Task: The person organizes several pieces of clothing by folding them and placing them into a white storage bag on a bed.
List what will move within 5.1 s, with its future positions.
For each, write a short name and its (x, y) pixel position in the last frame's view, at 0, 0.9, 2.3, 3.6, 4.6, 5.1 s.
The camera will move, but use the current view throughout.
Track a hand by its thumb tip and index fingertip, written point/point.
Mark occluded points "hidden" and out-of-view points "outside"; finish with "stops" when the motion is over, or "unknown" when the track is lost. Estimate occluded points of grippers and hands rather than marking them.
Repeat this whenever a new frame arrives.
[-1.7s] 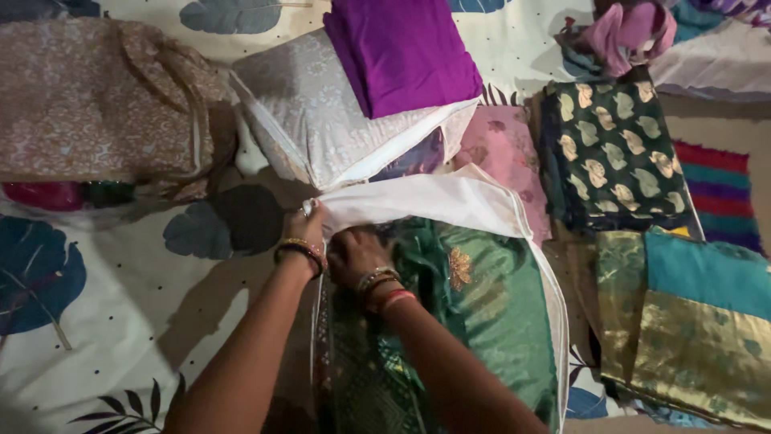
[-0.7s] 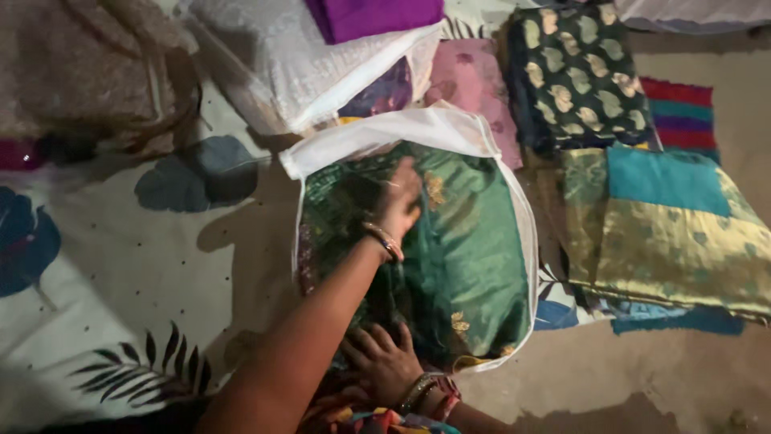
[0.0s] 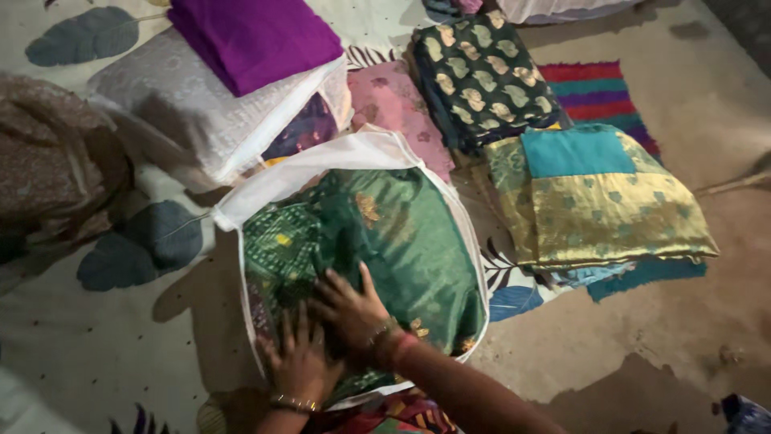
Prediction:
gold and teal folded sari: (596, 199) (596, 199) (596, 199) (563, 221) (255, 297) (115, 324)
white zippered storage bag: (359, 268) (382, 255) (324, 254) stops
left hand: (345, 363)/(319, 318) (297, 346)/(300, 352) (405, 331)/(394, 294) (482, 287)/(471, 273) (341, 257)/(338, 256) (299, 247)/(301, 246)
right hand: (327, 322)/(308, 298) (331, 376)/(307, 350) (444, 316)/(446, 278) (617, 235)/(597, 236) (420, 400)/(370, 379) (361, 347)/(331, 326)

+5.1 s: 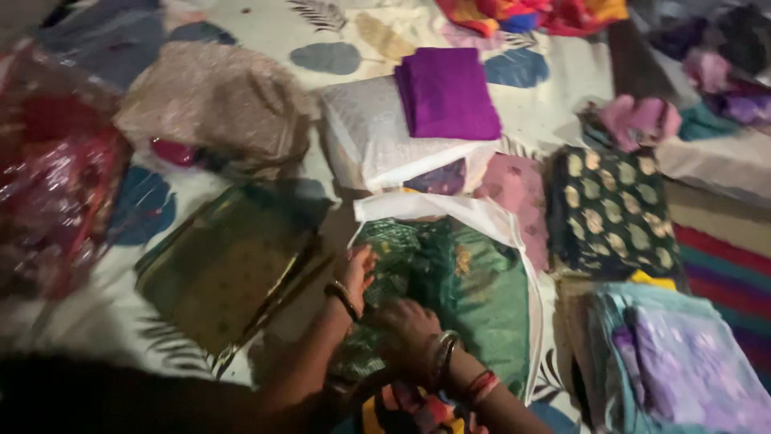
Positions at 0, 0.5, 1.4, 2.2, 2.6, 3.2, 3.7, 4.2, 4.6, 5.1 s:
dark green sari with gold leaf motifs: (614, 211) (614, 211) (614, 211) (606, 182) (596, 194) (603, 188) (583, 205) (624, 240) (551, 243) (405, 305)
left hand: (372, 250)/(374, 250) (422, 283)/(422, 283) (466, 317)/(448, 264) (454, 318)/(434, 270) (460, 317)/(437, 269) (459, 316)/(438, 267) (457, 317)/(436, 269) (552, 281)/(515, 247) (433, 234)/(440, 227) (350, 314)/(336, 309)
right hand: (383, 348)/(368, 319) (434, 366)/(450, 338) (544, 288)/(540, 278) (547, 236)/(556, 240) (568, 258)/(565, 268) (585, 236)/(564, 237) (581, 239)/(572, 247) (629, 258)/(608, 256) (619, 272)/(600, 269) (483, 318)/(485, 309)

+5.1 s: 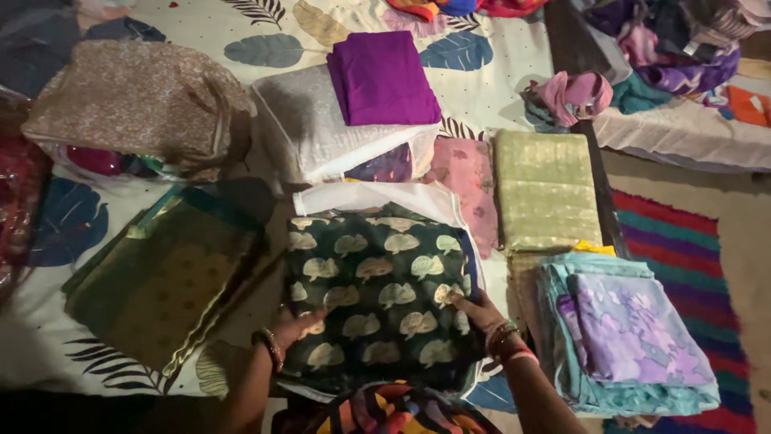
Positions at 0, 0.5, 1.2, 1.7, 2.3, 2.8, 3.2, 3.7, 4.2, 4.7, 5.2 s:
dark green sari with gold leaf motifs: (376, 295) (384, 295) (377, 285) (376, 276) stops
white zippered storage bag: (379, 289) (379, 289) (379, 289) (398, 228) (392, 222) (384, 257) (373, 280) (387, 288) stops
left hand: (322, 309)/(309, 305) (318, 293)/(302, 285) (316, 297)/(284, 277) (446, 296)/(436, 250) (425, 287)/(417, 259) (469, 279)/(463, 234) (466, 286)/(467, 250) (390, 309)/(375, 273) (378, 260)/(366, 231) (370, 241)/(337, 215) (347, 260)/(324, 236)
right hand: (457, 300)/(459, 291) (466, 319)/(479, 301) (445, 322)/(461, 294) (466, 299)/(473, 304) (456, 186)/(450, 197) (462, 217)/(455, 223) (468, 224)/(463, 228) (424, 326)/(427, 290) (416, 275)/(429, 246) (405, 245)/(425, 216) (440, 259)/(459, 236)

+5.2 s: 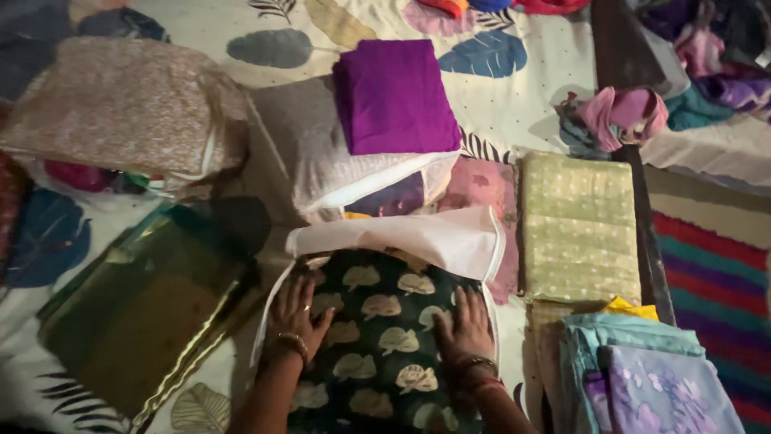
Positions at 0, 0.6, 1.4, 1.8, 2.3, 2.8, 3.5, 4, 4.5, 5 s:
white zippered storage bag: (379, 323) (379, 323) (379, 323) (380, 316) (358, 322) (382, 307) (376, 318) (365, 325) (362, 317) (369, 299)
left hand: (330, 309)/(305, 278) (315, 405)/(267, 359) outside/(341, 418) outside outside (273, 429)/(276, 414) outside/(258, 433) outside outside (446, 373)/(433, 296)
right hand: (437, 316)/(461, 287) (470, 383)/(484, 378) outside/(426, 422) outside outside outside outside outside outside (517, 289)/(509, 289)

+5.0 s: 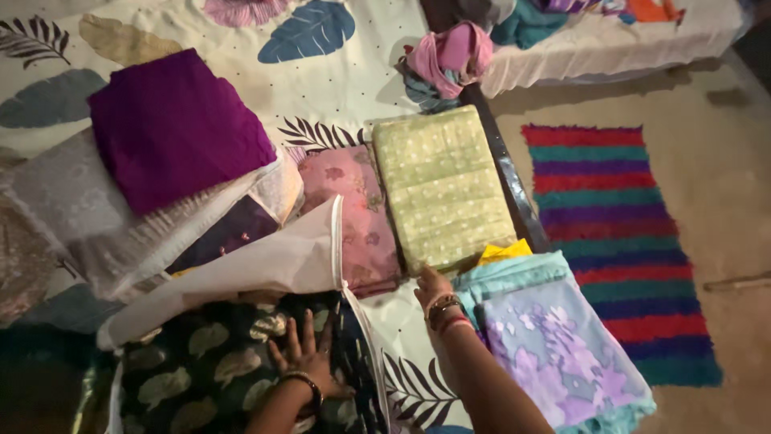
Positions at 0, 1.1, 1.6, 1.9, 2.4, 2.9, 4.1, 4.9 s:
light green dotted folded sari: (442, 190) (454, 164) (540, 178) (301, 309) (249, 433) (257, 391) (226, 402) (219, 403)
white zippered storage bag: (243, 344) (243, 344) (243, 344) (243, 344) (243, 344) (243, 344) (248, 355) (245, 362)
left hand: (352, 398)/(326, 317) (355, 382)/(329, 313) (384, 346)/(366, 307) (172, 381)/(224, 337) outside/(141, 399) (146, 421)/(155, 406) (334, 416)/(320, 353) (365, 377)/(347, 303)
right hand: (427, 267)/(423, 268) (471, 194)/(459, 191) (548, 193)/(520, 177) (466, 288)/(449, 271) (396, 358)/(399, 346) (390, 374)/(417, 353) (379, 329)/(387, 320) (363, 283)/(363, 278)

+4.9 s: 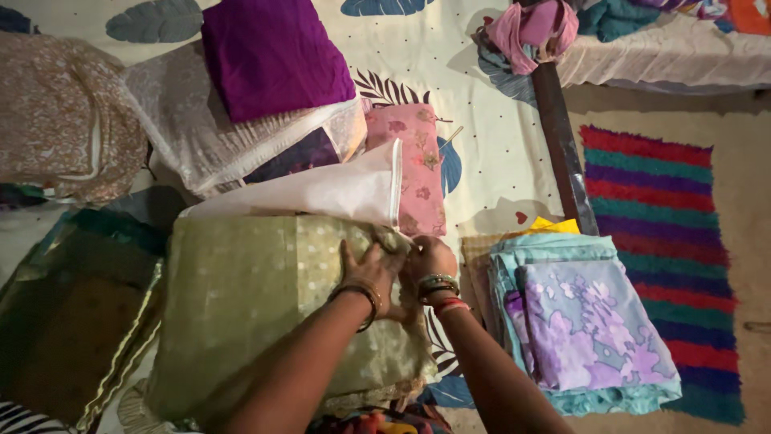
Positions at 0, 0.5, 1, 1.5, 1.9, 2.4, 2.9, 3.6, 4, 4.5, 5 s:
light green dotted folded sari: (289, 313) (271, 356) stops
white zippered storage bag: (299, 295) (299, 294) (306, 296) (292, 312) (320, 317) (320, 317) (355, 289) (340, 282) (350, 284) (365, 275) (339, 305)
left hand: (410, 325)/(399, 258) (401, 288)/(394, 238) (402, 421)/(425, 375) (385, 416)/(406, 377) (303, 348)/(267, 305) (274, 345)/(248, 311) (252, 305)/(242, 289) (251, 242)/(254, 252) (253, 290)/(248, 281) (263, 346)/(264, 350) (249, 356)/(242, 355)
right hand: (413, 245)/(413, 241) (410, 281)/(425, 273) (440, 356)/(442, 362) (414, 373)/(429, 380) (382, 343)/(408, 311) (250, 313)/(225, 269) (235, 318)/(233, 272) (220, 305)/(232, 265) (224, 293)/(239, 252) (217, 373)/(232, 300) (218, 389)/(233, 332)

